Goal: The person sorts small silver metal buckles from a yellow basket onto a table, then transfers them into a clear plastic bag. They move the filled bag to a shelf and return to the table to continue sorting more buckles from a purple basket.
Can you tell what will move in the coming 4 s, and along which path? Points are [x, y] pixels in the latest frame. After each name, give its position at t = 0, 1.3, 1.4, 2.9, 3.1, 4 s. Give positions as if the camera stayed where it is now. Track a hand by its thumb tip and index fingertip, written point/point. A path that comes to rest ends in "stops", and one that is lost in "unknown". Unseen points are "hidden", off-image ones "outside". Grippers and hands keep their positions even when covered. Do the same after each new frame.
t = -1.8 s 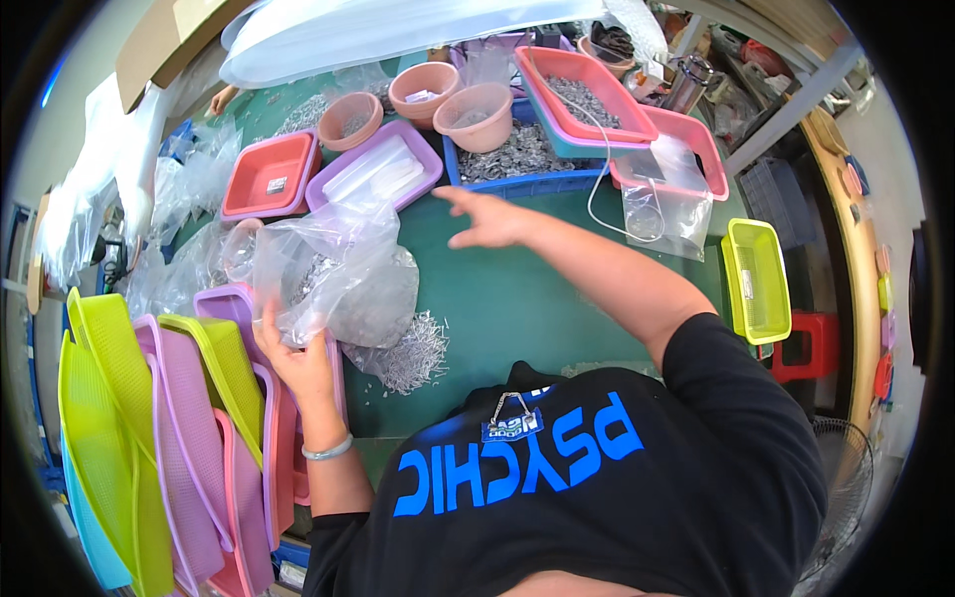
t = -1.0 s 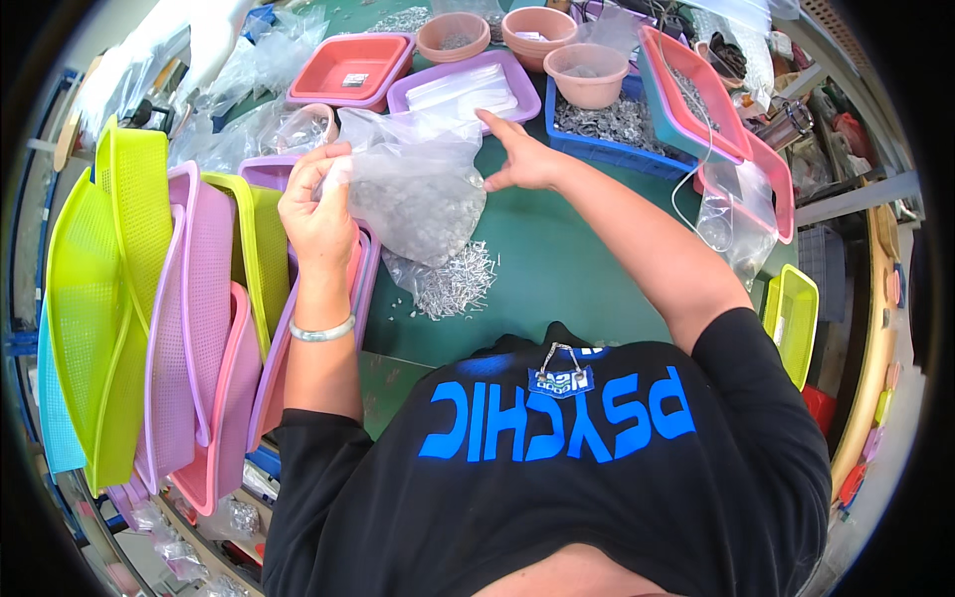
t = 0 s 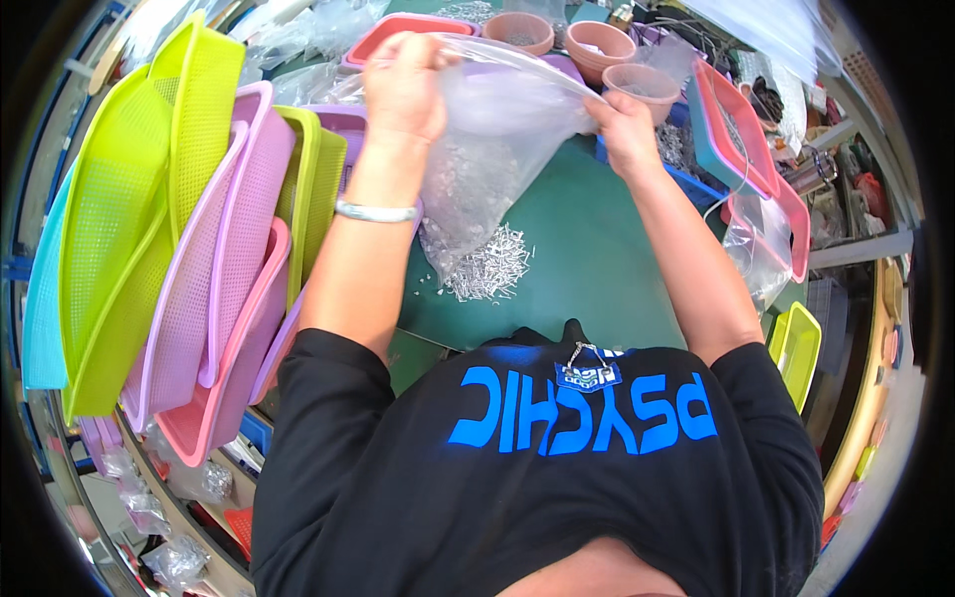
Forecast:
clear plastic bag of silver buckles: [480, 149] [458, 155] [458, 154] [569, 204] [637, 228] [644, 279]
left hand: [439, 39]/[442, 45] [388, 270]/[408, 260] [388, 270]/[407, 260] [515, 235]/[559, 236] [588, 249]/[624, 265] [610, 342]/[587, 288]
right hand: [588, 102]/[592, 114] [513, 45]/[506, 44] [515, 44]/[507, 44] [636, 4]/[584, 14] [769, 99]/[722, 105] [758, 320]/[736, 299]

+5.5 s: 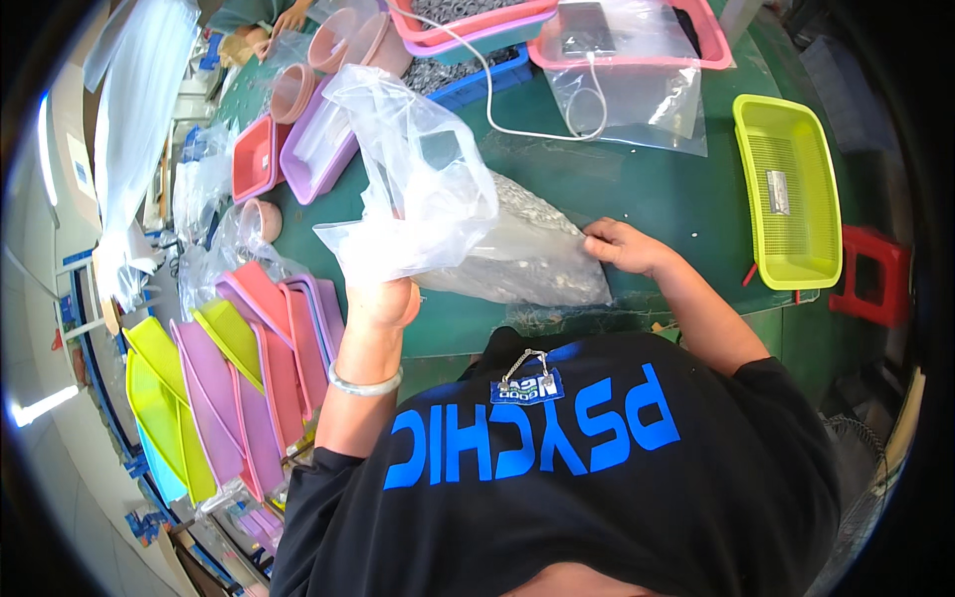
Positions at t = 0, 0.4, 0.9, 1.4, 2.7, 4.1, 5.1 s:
clear plastic bag of silver buckles: [477, 231] [539, 264] [449, 394] [400, 469] [302, 473] [214, 390] [170, 277]
left hand: [404, 225]/[401, 189] [457, 368]/[468, 341] [379, 520]/[373, 508] [364, 513]/[357, 506] [273, 496]/[270, 493] [196, 400]/[194, 397] [154, 287]/[152, 282]
right hand: [583, 247]/[587, 243] [579, 249]/[542, 284] [508, 388]/[492, 393] [392, 442]/[410, 459] [302, 456]/[314, 465] [215, 383]/[220, 387] [170, 273]/[172, 276]

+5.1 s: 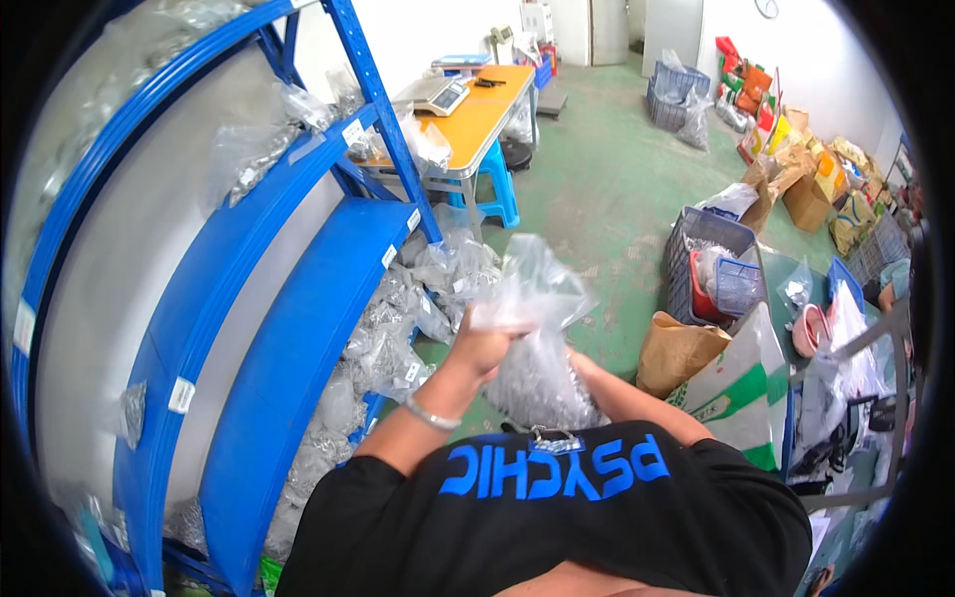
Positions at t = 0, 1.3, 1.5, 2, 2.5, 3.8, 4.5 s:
clear plastic bag of silver buckles: [534, 346] [433, 134] [433, 115] [435, 117] [435, 117] hidden hidden
left hand: [532, 329]/[529, 298] [423, 93]/[422, 91] [416, 106]/[415, 104] [429, 112]/[407, 114] [608, 240]/[610, 258] [616, 559]/[619, 561] outside
right hand: [542, 333]/[517, 342] [449, 135]/[445, 147] [453, 130]/[455, 139] [474, 141]/[478, 145] [486, 167]/[490, 167] outside outside

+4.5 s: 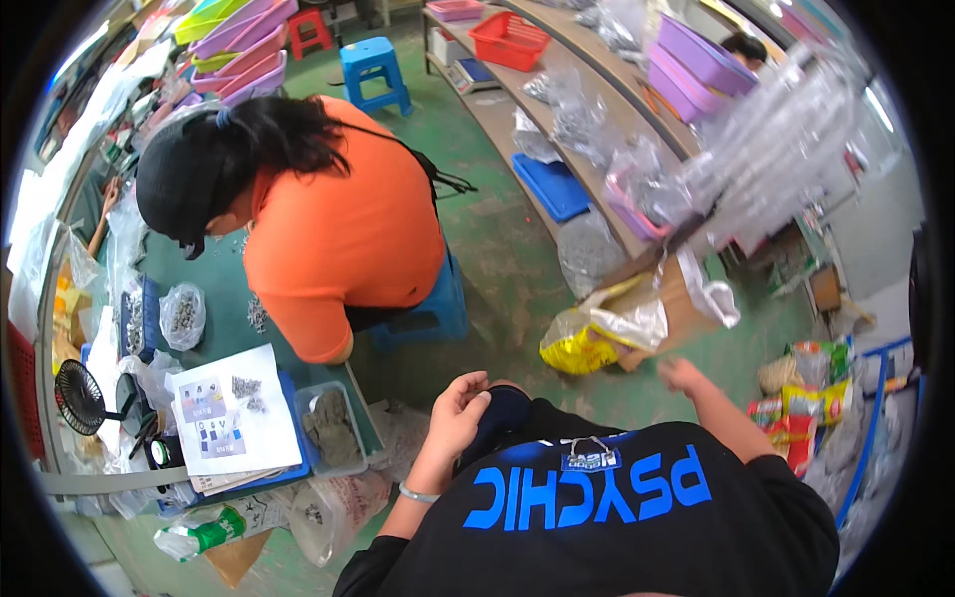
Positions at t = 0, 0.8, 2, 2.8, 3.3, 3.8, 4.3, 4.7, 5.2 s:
pink basket of metal parts: hidden hidden hidden [194, 62] [194, 62] [194, 62] [194, 62] [186, 86] [183, 89]
left hand: [488, 396]/[486, 377] [477, 139]/[472, 135] [367, 83]/[364, 90] [344, 80]/[341, 87] [337, 92]/[336, 101] [337, 74]/[338, 82] [335, 57]/[336, 62] [235, 49]/[232, 59] [200, 67]/[199, 73]
right hand: [662, 382]/[662, 376] [553, 159]/[554, 163] [435, 49]/[440, 51] [377, 38]/[378, 40] [343, 38]/[347, 40] [260, 51]/[262, 56] [205, 48]/[209, 56] [199, 67]/[202, 68] [197, 56]/[196, 60]

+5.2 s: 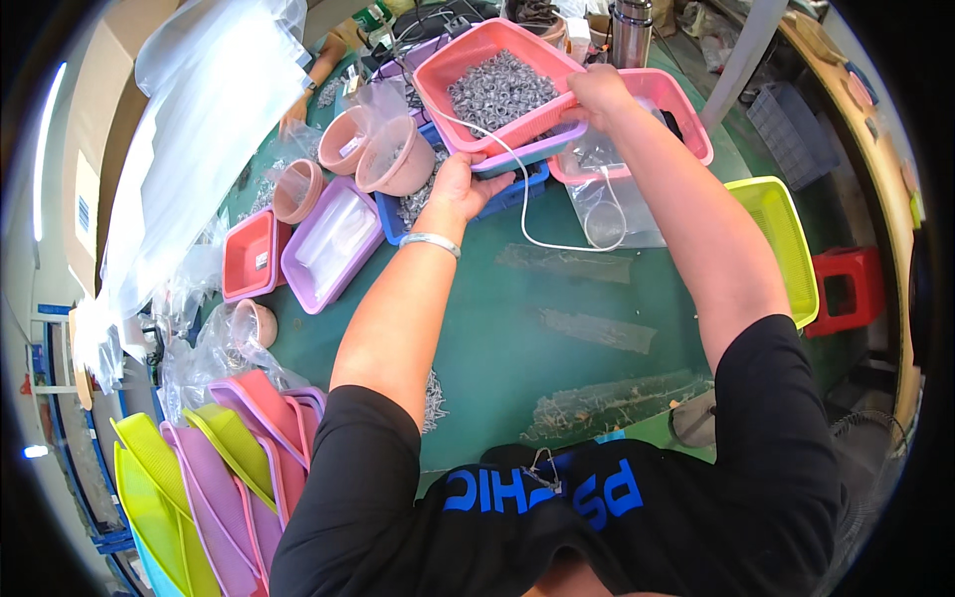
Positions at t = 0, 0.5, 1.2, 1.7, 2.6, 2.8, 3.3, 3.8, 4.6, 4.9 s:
purple basket of silver buckles: [507, 137] [498, 157] [429, 387] [419, 398] [356, 381] [347, 390] [381, 384] [383, 383] [277, 451] [252, 467]
pink basket of metal parts: [500, 87] [565, 42] [589, 73] outside stops
left hand: [482, 156]/[488, 148] [446, 231]/[458, 216] [412, 486]/[414, 447] [404, 485]/[410, 439] [430, 498]/[383, 461] [408, 494]/[380, 456] [431, 441]/[426, 417] [429, 434]/[426, 415] [407, 575]/[368, 519] [432, 588]/[370, 537]
right hand: [570, 79]/[569, 77] [655, 50]/[650, 54] [632, 108]/[626, 118] [538, 279]/[525, 262] [397, 309]/[377, 316] [359, 318]/[349, 330] [498, 251]/[518, 256] [618, 194]/[626, 198] [272, 332]/[295, 287] [257, 387]/[240, 322]

